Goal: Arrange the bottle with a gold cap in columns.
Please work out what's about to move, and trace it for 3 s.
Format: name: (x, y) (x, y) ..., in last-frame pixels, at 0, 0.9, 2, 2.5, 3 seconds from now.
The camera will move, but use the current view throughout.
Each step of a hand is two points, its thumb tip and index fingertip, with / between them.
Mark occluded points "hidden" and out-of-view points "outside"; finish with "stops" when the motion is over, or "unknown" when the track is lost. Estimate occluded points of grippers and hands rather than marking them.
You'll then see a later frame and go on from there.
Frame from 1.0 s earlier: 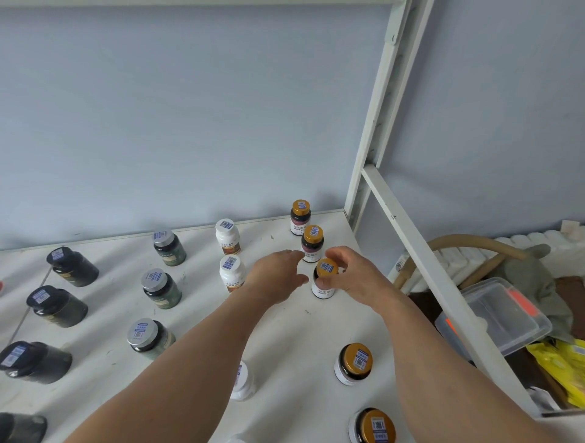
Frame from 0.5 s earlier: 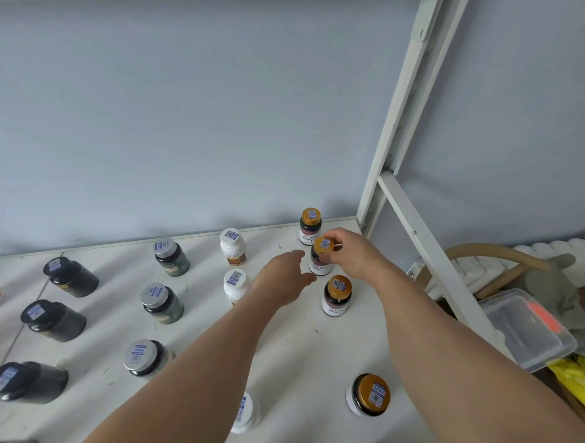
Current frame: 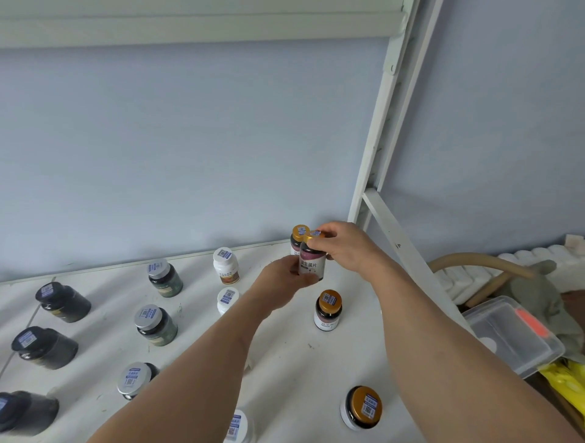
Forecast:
dark bottle with gold cap: (313, 256) (311, 264) (313, 269) stops
dark bottle with gold cap: (299, 239) (299, 239) (301, 238) (299, 226) (299, 224)
left hand: (315, 274)/(312, 263) (301, 276)/(293, 262) (293, 253)/(280, 237) (304, 240)/(302, 233) (304, 237)/(301, 232)
right hand: (308, 240)/(311, 240) (307, 263)/(308, 249) (294, 234)/(299, 225) (290, 211)/(295, 209) (291, 207)/(297, 211)

